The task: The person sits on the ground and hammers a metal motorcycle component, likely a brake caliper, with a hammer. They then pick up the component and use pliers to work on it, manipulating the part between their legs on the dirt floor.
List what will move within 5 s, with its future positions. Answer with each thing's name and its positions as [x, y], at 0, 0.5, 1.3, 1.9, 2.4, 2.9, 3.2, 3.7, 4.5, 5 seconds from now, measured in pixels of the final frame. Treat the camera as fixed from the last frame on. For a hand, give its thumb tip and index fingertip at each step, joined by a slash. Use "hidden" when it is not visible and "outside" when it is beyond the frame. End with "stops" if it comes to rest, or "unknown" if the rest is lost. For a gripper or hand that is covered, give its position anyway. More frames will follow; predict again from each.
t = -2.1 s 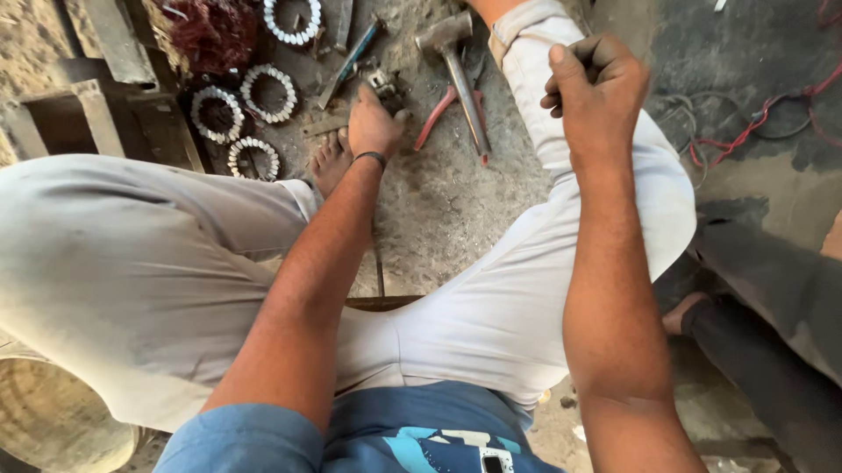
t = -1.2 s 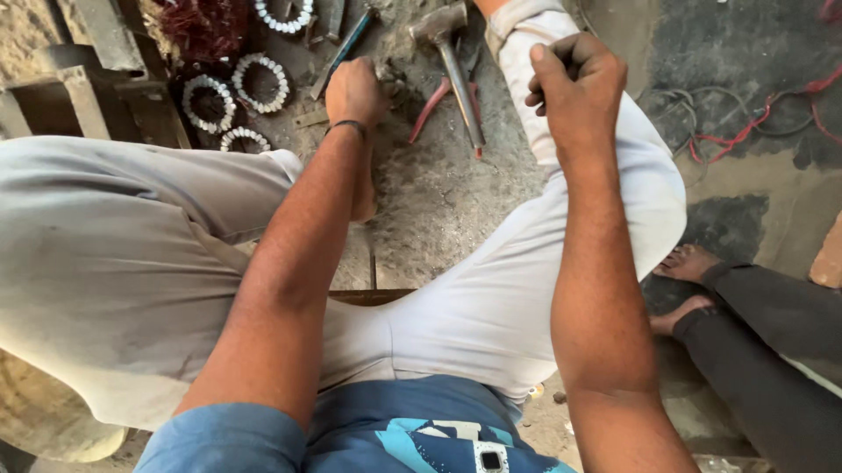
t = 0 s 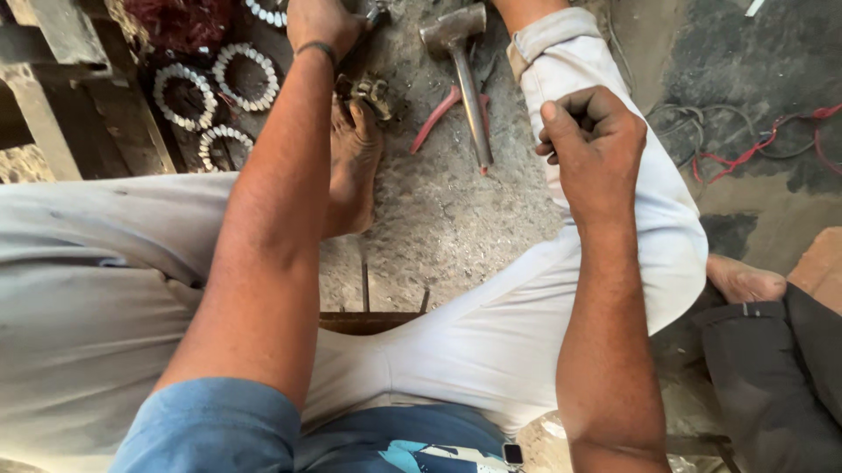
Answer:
steel-handled sledge hammer: [464, 72] [464, 72] [464, 72] [464, 72] [485, 50] [438, 53] [406, 121] [392, 126] [469, 110] [475, 99]
short flat steel chisel: hidden hidden [365, 22] [376, 88] [351, 83] [380, 62] [379, 54] [380, 52] [382, 50] [349, 39]
left hand: [366, 18]/[348, 9] outside [368, 19]/[353, 0] [385, 83]/[383, 68] [385, 90]/[382, 68] [391, 72]/[396, 53] [401, 70]/[400, 56] [397, 78]/[396, 58] [401, 68]/[399, 51] [380, 52]/[377, 41]
right hand: [547, 105]/[552, 119] [562, 89]/[566, 103] [565, 73]/[569, 88] [503, 75]/[512, 86] [478, 78]/[510, 65] [442, 78]/[456, 85] [413, 135]/[432, 136] [409, 145]/[427, 138] [469, 132]/[473, 132] [475, 129]/[480, 138]

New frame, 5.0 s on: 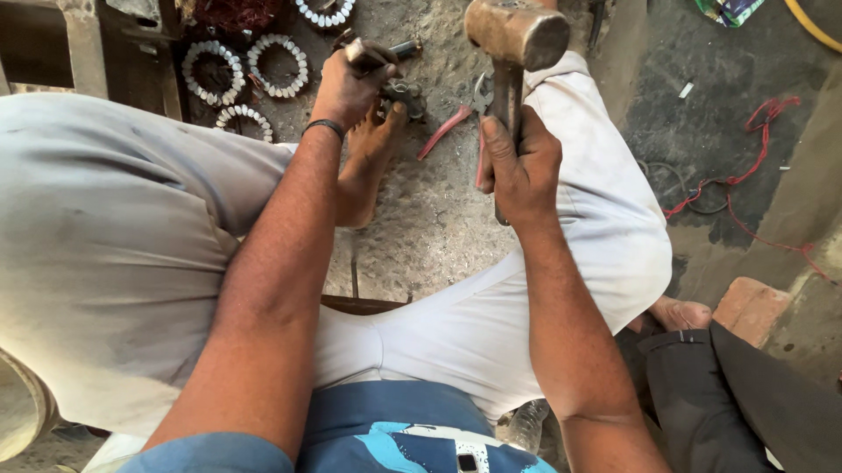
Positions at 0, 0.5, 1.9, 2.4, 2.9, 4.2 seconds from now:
steel-handled sledge hammer: [508, 85] [495, 101] [512, 92] [514, 89] [517, 80] [529, 69]
short flat steel chisel: [368, 55] [388, 76] [372, 73] [375, 56] [378, 38] [399, 69]
left hand: [393, 71]/[391, 62] [400, 87]/[397, 73] [389, 69]/[387, 79] unknown
right hand: [492, 121]/[489, 135] [477, 130]/[484, 143] [498, 110]/[488, 132] [499, 110]/[487, 133] [505, 100]/[489, 128] [484, 121]/[481, 124]

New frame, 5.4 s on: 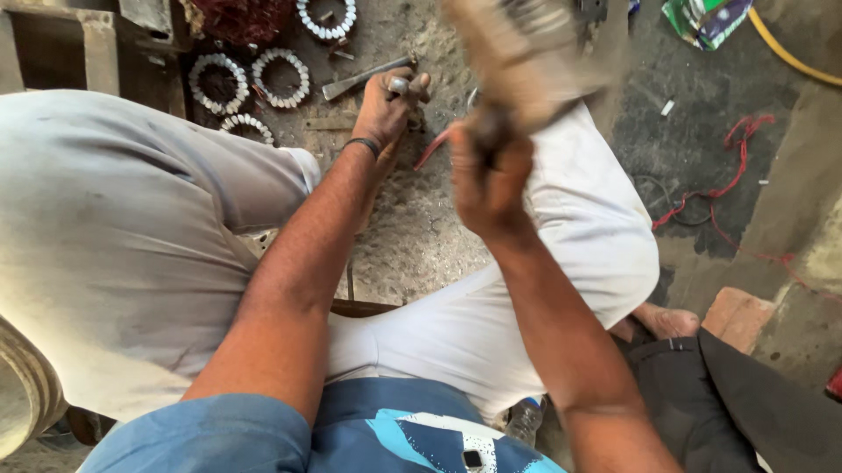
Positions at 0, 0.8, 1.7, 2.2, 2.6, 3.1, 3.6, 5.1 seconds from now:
steel-handled sledge hammer: [507, 95] [443, 108] [479, 74] [463, 124] [438, 134] [440, 128] [440, 117] [467, 103]
short flat steel chisel: [397, 87] [393, 87] [393, 86] [355, 79] [325, 72] stops
small metal socket: hidden hidden hidden [438, 20] outside outside hidden hidden
left hand: [428, 77]/[414, 97] [421, 86]/[422, 89] [420, 75]/[417, 76] [389, 69]/[388, 44] [433, 7]/outside outside outside [371, 93]/[365, 94]
right hand: [455, 126]/[466, 134] [435, 143]/[455, 132] [461, 121]/[476, 127] [454, 147]/[457, 147] [423, 163]/[431, 131] [438, 152]/[434, 147] [441, 139]/[444, 137] [469, 102]/[463, 110]

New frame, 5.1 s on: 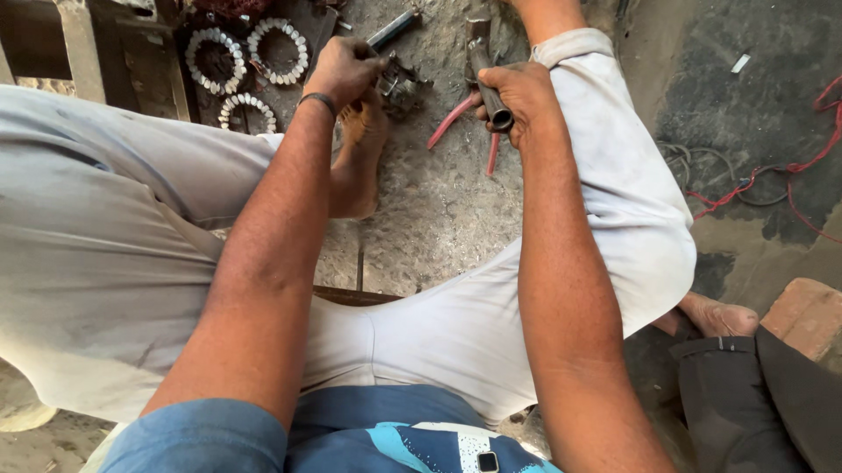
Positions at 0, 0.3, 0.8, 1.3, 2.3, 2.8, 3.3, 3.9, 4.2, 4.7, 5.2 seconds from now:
steel-handled sledge hammer: [485, 72] [483, 74] [480, 78] [480, 85] [478, 78] [477, 76] [476, 78] [475, 84] [475, 81] [490, 22] outside
long teal steel chisel: [387, 33] [387, 33] [387, 33] [373, 35] [345, 40] [362, 20] outside [402, 20] [408, 18] [431, 24] [408, 5]
left hand: [381, 65]/[375, 66] [383, 67]/[370, 65] [380, 43]/[372, 29] unknown
right hand: [487, 71]/[481, 80] [484, 73]/[482, 81] [478, 80]/[480, 83] [476, 85]/[477, 88] [474, 77]/[476, 82] [474, 78]/[479, 79] [472, 82]/[478, 82] [473, 100]/[479, 93] [456, 95]/[464, 95] [457, 50]/[474, 36] outside

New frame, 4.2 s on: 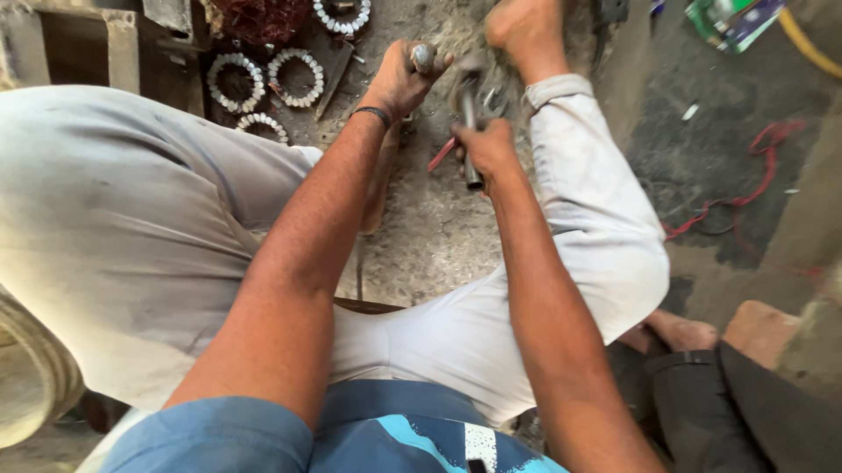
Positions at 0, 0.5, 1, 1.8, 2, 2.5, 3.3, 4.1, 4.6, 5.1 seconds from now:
steel-handled sledge hammer: [470, 116] [501, 68] [841, 131] [498, 89] [464, 85] [597, 120] hidden [533, 115] [528, 115] [522, 119]
long teal steel chisel: [422, 59] [442, 67] [429, 51] [430, 55] [421, 63] [394, 28] [451, 71] [396, 32] [395, 31] [394, 80]
left hand: [453, 56]/[422, 73] [463, 73]/[440, 88] [459, 49]/[428, 67] [460, 54]/[435, 68] [461, 55]/[449, 60] [432, 16]/[427, 43] [477, 70]/[448, 83] [425, 31]/[420, 38] [426, 22]/[418, 43] [406, 88]/[398, 85]
right hand: [453, 126]/[459, 127] [474, 88]/[485, 78] outside/[809, 90] outside [451, 129]/[469, 131] [517, 145]/[529, 159] outside [489, 153]/[498, 169] [486, 144]/[488, 149] [482, 144]/[488, 164]

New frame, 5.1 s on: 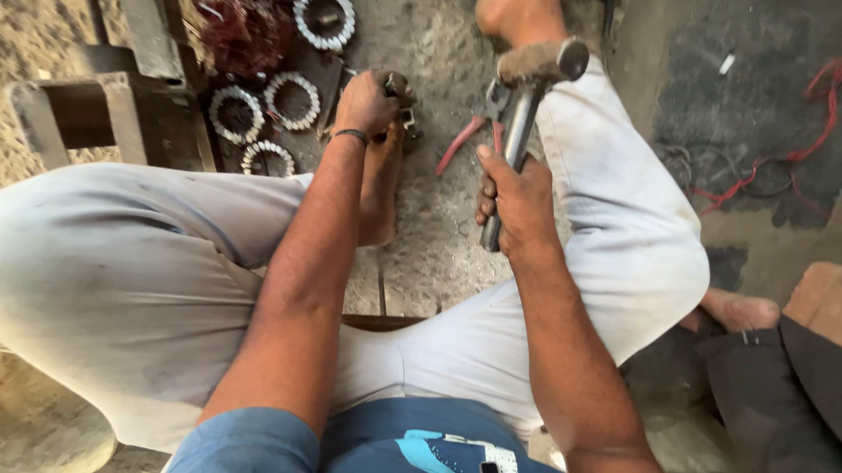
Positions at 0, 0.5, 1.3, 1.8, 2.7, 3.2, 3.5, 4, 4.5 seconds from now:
steel-handled sledge hammer: [524, 116] [520, 114] [516, 116] [552, 88] [485, 107] [516, 103] [536, 96] [460, 106] [540, 127]
long teal steel chisel: [392, 84] [387, 81] [414, 49] [424, 61] [421, 62] [425, 63] [424, 60] [408, 63] [392, 67]
left hand: [405, 91]/[397, 89] [399, 78]/[398, 85] [449, 44]/[417, 69] [455, 61]/[417, 78] [455, 63]/[429, 73] [450, 65]/[433, 77] [459, 59]/[424, 75] [448, 68]/[440, 68] [422, 51]/[423, 55]
right hand: [483, 148]/[493, 167] [480, 152]/[486, 162] [476, 157]/[486, 169] [493, 114]/[492, 138] [453, 160]/[463, 159] [469, 119]/[485, 117] [507, 136]/[521, 141] [447, 176]/[459, 178] [494, 182]/[504, 191]

